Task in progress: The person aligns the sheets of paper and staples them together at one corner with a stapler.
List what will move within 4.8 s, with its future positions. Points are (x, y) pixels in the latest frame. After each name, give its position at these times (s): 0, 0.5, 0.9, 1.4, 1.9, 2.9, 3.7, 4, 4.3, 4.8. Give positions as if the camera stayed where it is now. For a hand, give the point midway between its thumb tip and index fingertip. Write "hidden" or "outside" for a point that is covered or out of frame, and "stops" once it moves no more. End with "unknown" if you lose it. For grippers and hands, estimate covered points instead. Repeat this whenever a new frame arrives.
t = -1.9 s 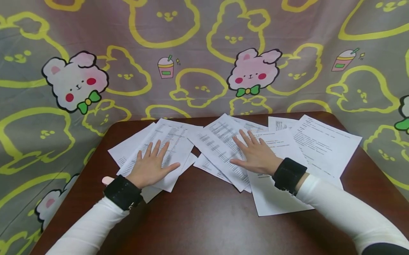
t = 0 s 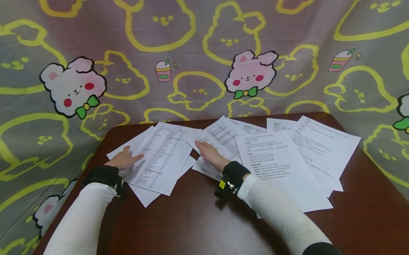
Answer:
paper sheet with full-page table: (163, 156) (163, 156) (163, 156) (163, 157) (163, 155) (157, 148) (188, 138) (203, 144) (212, 149) (221, 161)
left hand: (130, 150) (130, 149) (129, 149) (129, 151) (128, 155) (128, 155) (157, 146) (171, 151) (179, 155) (186, 166)
right hand: (190, 141) (189, 143) (187, 143) (184, 143) (182, 148) (175, 143) (205, 129) (219, 135) (226, 144) (234, 157)

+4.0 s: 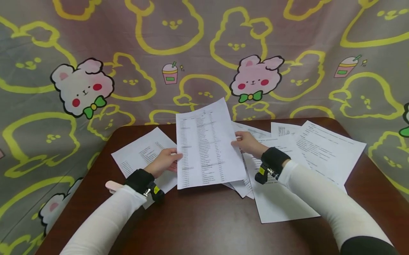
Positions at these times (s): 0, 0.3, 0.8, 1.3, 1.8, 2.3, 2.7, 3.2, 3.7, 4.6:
paper sheet with full-page table: (208, 147) (216, 151) (225, 163) (226, 171) (226, 174) (226, 177) (227, 177) (227, 177) (222, 183) (222, 183)
left hand: (176, 153) (183, 156) (191, 168) (192, 176) (192, 178) (191, 182) (191, 183) (190, 184) (186, 182) (157, 162)
right hand: (224, 137) (231, 146) (238, 160) (241, 171) (244, 175) (243, 179) (244, 180) (245, 180) (241, 177) (208, 156)

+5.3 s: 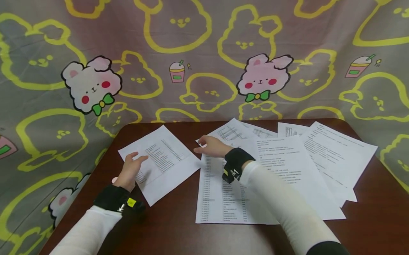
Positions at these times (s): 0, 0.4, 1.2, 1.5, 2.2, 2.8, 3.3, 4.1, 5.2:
paper sheet with shorter table: (160, 162) (160, 162) (160, 162) (160, 162) (161, 161) (158, 158) (155, 155) (165, 153) (194, 148)
left hand: (135, 153) (128, 156) (128, 154) (129, 153) (124, 154) (135, 159) (130, 157) (138, 157) (163, 152)
right hand: (188, 145) (183, 144) (182, 147) (182, 148) (179, 149) (177, 150) (177, 150) (179, 151) (205, 149)

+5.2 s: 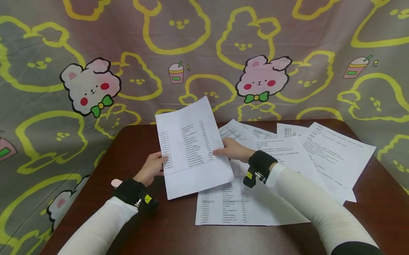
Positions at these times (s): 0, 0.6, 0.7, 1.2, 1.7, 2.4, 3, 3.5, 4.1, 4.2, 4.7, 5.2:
paper sheet with shorter table: (193, 149) (211, 154) (213, 155) (226, 163) (231, 171) (233, 177) (232, 179) stops
left hand: (162, 153) (180, 155) (182, 156) (191, 163) (197, 172) (195, 179) (195, 181) (192, 180) stops
right hand: (205, 150) (221, 155) (224, 156) (237, 164) (242, 173) (245, 179) (249, 184) (249, 182) (249, 178) stops

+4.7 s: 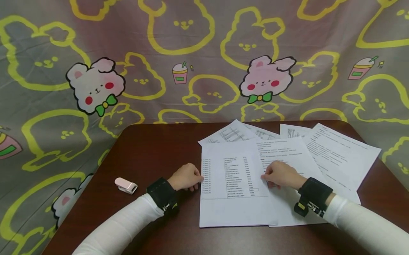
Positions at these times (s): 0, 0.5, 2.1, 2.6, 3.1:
left hand: (194, 179) (193, 178) (211, 158) (220, 155) (234, 154)
right hand: (252, 178) (253, 176) (289, 162) (300, 159) (305, 159)

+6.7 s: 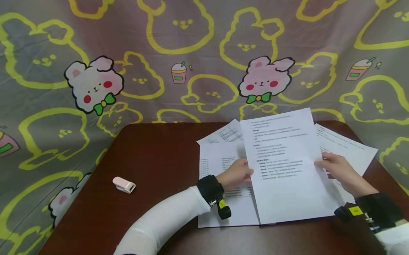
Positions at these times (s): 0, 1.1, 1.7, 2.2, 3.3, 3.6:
paper sheet with text paragraphs: (286, 164) (248, 167) (236, 172) (234, 177) stops
left hand: (245, 164) (209, 163) (200, 165) (198, 171) (195, 176) (194, 176)
right hand: (303, 156) (262, 161) (252, 164) (249, 170) (251, 177) (251, 178)

